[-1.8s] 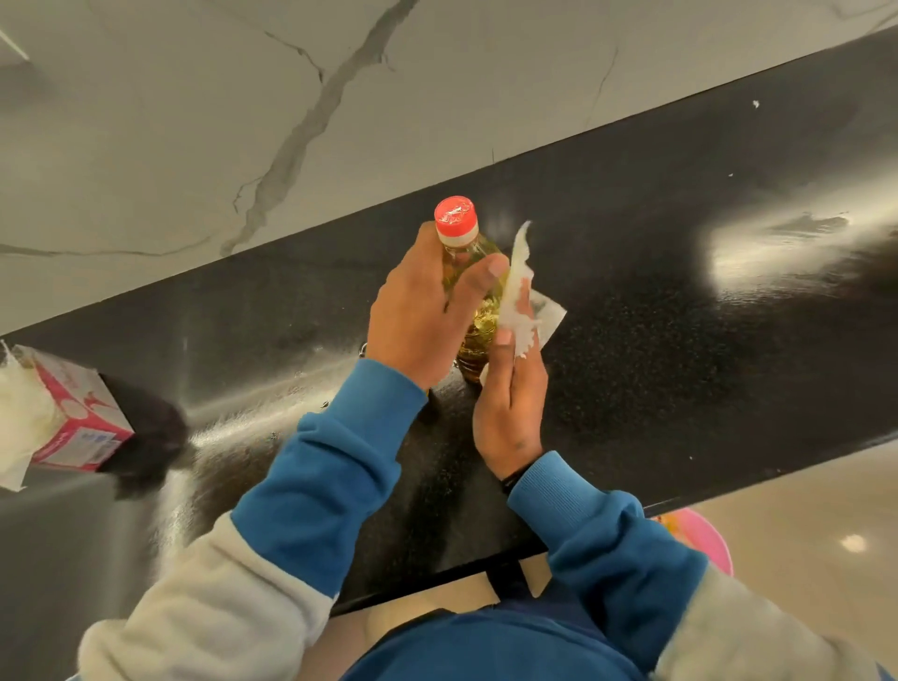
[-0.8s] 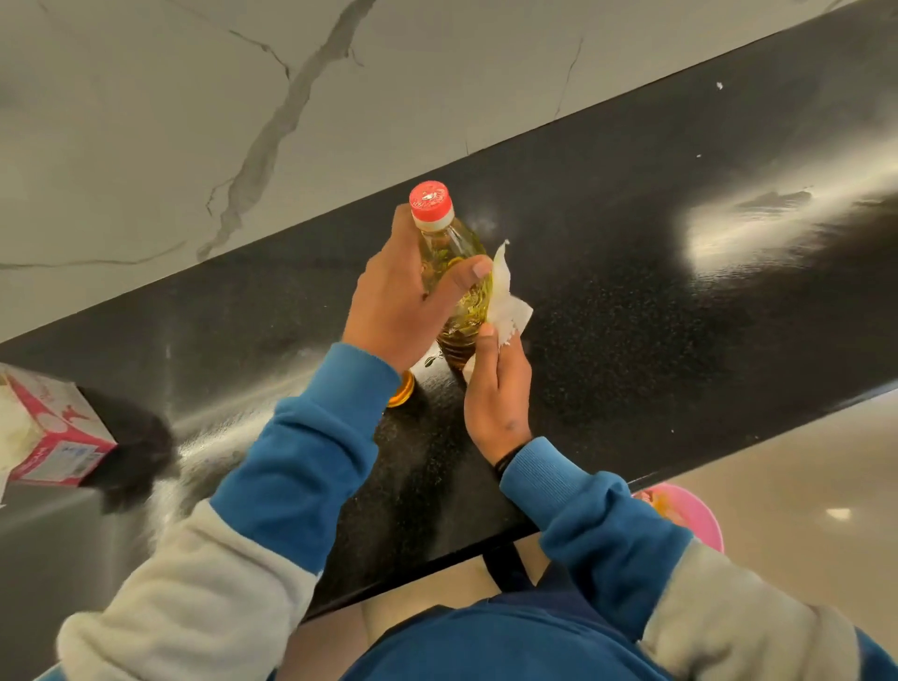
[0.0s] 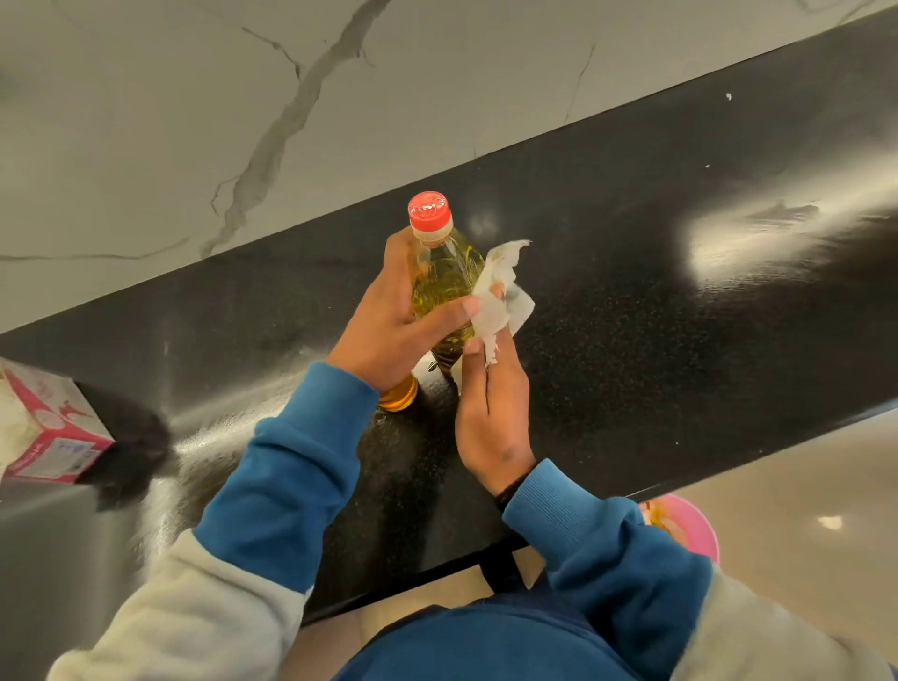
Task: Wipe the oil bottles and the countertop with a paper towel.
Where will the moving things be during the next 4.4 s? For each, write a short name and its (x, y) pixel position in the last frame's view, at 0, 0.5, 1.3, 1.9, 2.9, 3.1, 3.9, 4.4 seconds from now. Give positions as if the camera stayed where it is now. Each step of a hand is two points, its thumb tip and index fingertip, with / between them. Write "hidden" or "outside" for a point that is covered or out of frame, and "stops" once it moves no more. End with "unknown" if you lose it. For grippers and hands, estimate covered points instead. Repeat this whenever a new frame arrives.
small glass oil sprayer with black top: (397, 392) (397, 392) (397, 392) hidden (358, 376) stops
white paper towel: (501, 302) (486, 361) (432, 353) (347, 339) (402, 323) (414, 345) (408, 330) (416, 342)
left hand: (475, 295)/(440, 239) (486, 304)/(417, 242) (345, 381)/(326, 332) (368, 378)/(365, 363) (390, 390)/(357, 332) (385, 386)/(357, 334) (392, 391)/(379, 332) (395, 393)/(372, 332)
right hand: (475, 333)/(491, 294) (489, 357)/(470, 383) (438, 354)/(424, 331) (367, 388)/(332, 354) (412, 382)/(400, 332) (414, 395)/(404, 347) (418, 379)/(407, 336) (419, 391)/(410, 348)

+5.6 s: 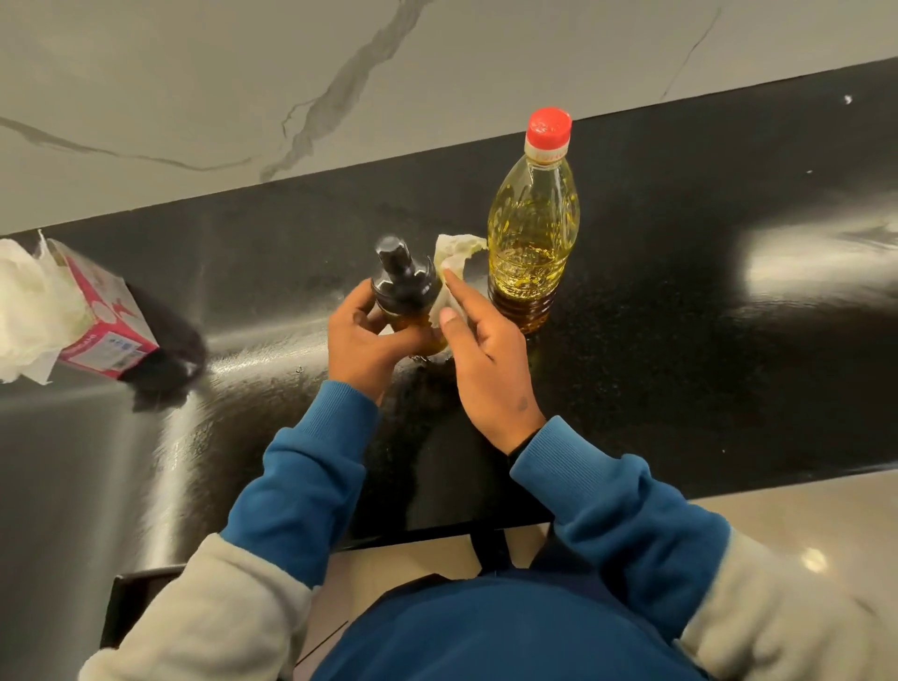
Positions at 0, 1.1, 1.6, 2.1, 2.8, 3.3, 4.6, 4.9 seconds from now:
small glass oil sprayer with black top: (407, 298) (387, 180) (371, 191) (353, 202) (368, 225) (366, 230) (361, 229) (351, 237)
white paper towel: (453, 274) (419, 190) (387, 241) (407, 282) (414, 298) (407, 240) (395, 254) (397, 275)
left hand: (441, 335)/(416, 290) (343, 220)/(411, 189) unknown
right hand: (450, 308)/(448, 266) (405, 258)/(431, 161) (374, 335)/(386, 238) (401, 354)/(408, 256) (418, 363)/(420, 280) (398, 302)/(412, 219) (388, 311)/(407, 228) (384, 340)/(402, 251)

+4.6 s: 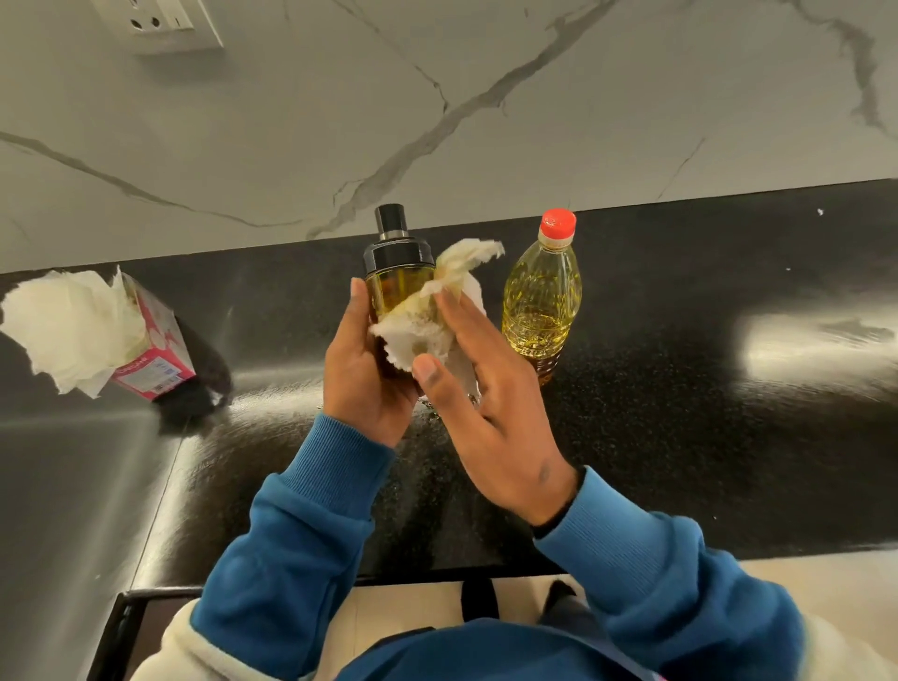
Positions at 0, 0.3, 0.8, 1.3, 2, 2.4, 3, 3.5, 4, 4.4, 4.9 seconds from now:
small glass oil sprayer with black top: (401, 288) (396, 293) (382, 293) (396, 290) (399, 308) (373, 314) (394, 299) (399, 288) (403, 292) stops
white paper towel: (432, 309) (431, 326) (421, 326) (421, 287) (435, 290) (440, 397) (408, 415) (404, 388) (404, 386) (433, 370) (599, 357)
left hand: (361, 283)/(426, 283) (416, 288)/(443, 296) (384, 275)/(428, 283) (370, 278)/(429, 281) (412, 299)/(439, 294) (419, 339)/(392, 303) (428, 318)/(397, 288) (429, 302)/(402, 276) (435, 310)/(388, 274) (391, 303)/(375, 301) (573, 363)/(501, 300)
right hand: (423, 353)/(442, 290) (417, 376)/(436, 308) (417, 365)/(427, 306) (412, 317)/(428, 265) (442, 316)/(437, 279) (455, 392)/(448, 369) (407, 377)/(406, 322) (404, 345)/(408, 315) (409, 344)/(402, 334) (439, 355)/(426, 337) (615, 341)/(607, 335)

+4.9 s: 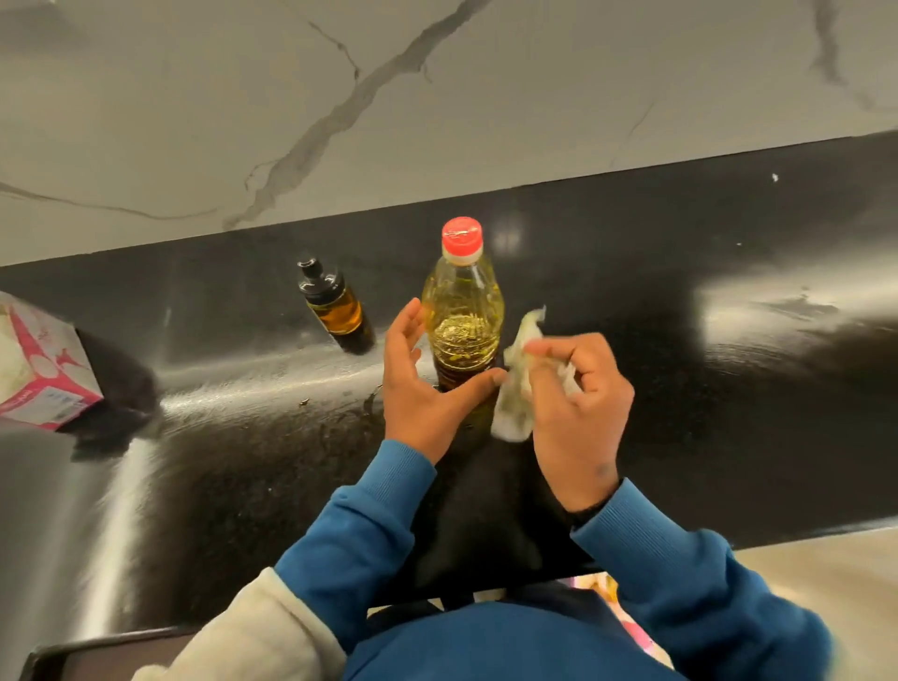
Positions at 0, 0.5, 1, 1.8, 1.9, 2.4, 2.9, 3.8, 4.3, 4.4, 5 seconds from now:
large oil bottle with red cap: (463, 309) (454, 300) (411, 218) (374, 179) (385, 183) (416, 187) (435, 220) (440, 227) stops
white paper towel: (522, 379) (510, 247) (515, 295) (517, 304) (526, 298) (458, 353) (458, 347) (482, 341) (586, 357) (599, 349) (450, 360)
left hand: (502, 377)/(424, 308) (505, 313)/(455, 289) (479, 244)/(431, 216) (452, 191)/(385, 175) (460, 199)/(396, 184) (471, 212)/(403, 187) (478, 244)/(420, 218) (460, 323)/(444, 315) (531, 384)/(518, 357) (529, 392)/(519, 364) (447, 392)/(441, 361)
right hand: (539, 360)/(530, 354) (508, 298)/(499, 256) (525, 309)/(503, 284) (536, 300)/(499, 290) (539, 298)/(506, 287) (484, 342)/(468, 318) (467, 341)/(454, 291) (489, 328)/(483, 302) (605, 340)/(595, 318) (620, 341)/(603, 323) (439, 432)/(418, 387)

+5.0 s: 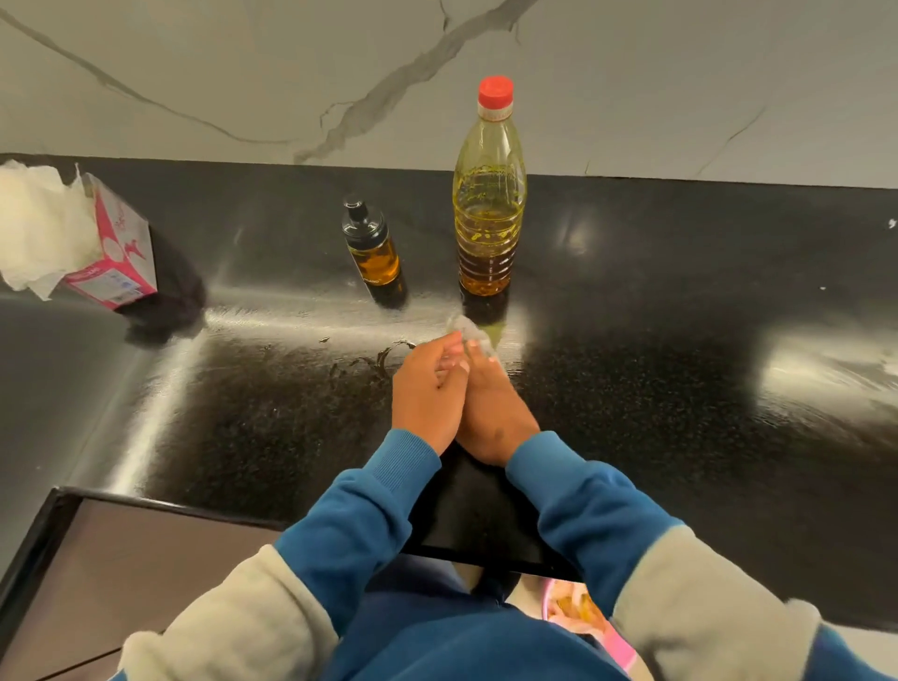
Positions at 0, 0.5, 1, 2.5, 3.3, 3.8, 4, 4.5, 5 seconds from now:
white paper towel: (470, 334) (524, 335) (344, 345) (485, 337) (382, 404) (445, 366) (403, 361) (360, 387) (473, 366)
left hand: (456, 363)/(458, 331) (433, 388)/(430, 348) (320, 402)/(292, 357) (346, 392)/(355, 351) (367, 389)/(380, 372) (386, 370)/(393, 363) (354, 357)/(361, 347) (350, 347)/(355, 335) (373, 355)/(378, 340)
right hand: (441, 400)/(432, 353) (493, 383)/(511, 337) (325, 398)/(334, 350) (455, 376)/(474, 339) (401, 394)/(383, 385) (458, 367)/(468, 368) (400, 359)/(417, 366) (352, 414)/(345, 398) (491, 377)/(480, 361)

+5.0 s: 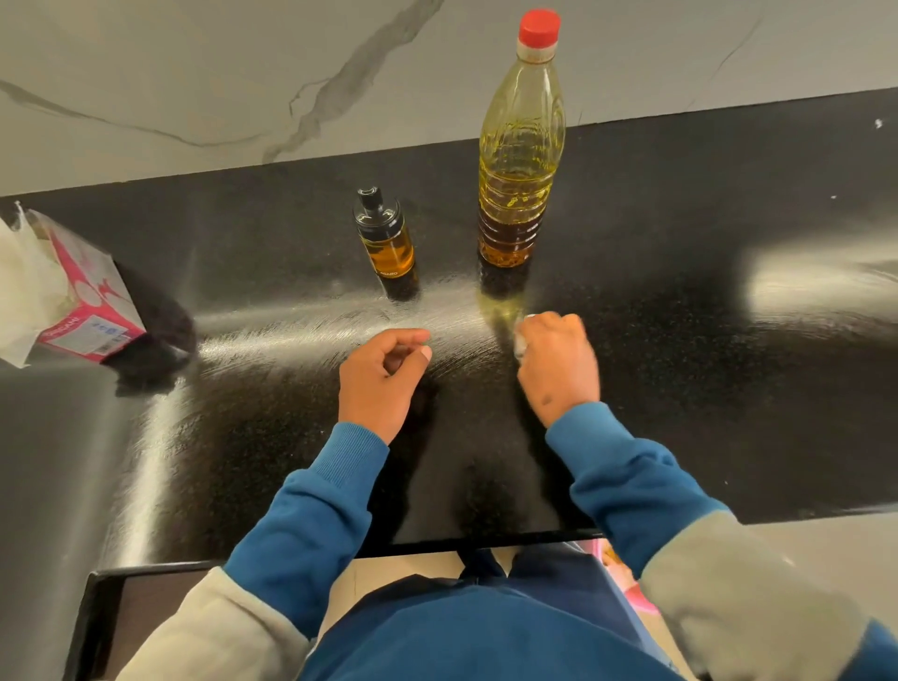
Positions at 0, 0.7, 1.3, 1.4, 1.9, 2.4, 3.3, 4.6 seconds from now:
white paper towel: (522, 341) (538, 329) (386, 381) (395, 352) (311, 480) (270, 358) (324, 415) (553, 331)
left hand: (425, 350)/(429, 334) (394, 366)/(399, 347) (311, 375)/(309, 356) (287, 382)/(282, 363) (232, 381)/(231, 366) (222, 400)/(218, 382) (270, 386)/(264, 370) (419, 363)/(422, 349)
right hand: (545, 348)/(528, 335) (556, 344)/(541, 348) (411, 398)/(387, 394) (421, 358)/(399, 355) (350, 500)/(340, 498) (273, 377)/(261, 379) (354, 423)/(333, 429) (569, 349)/(551, 342)

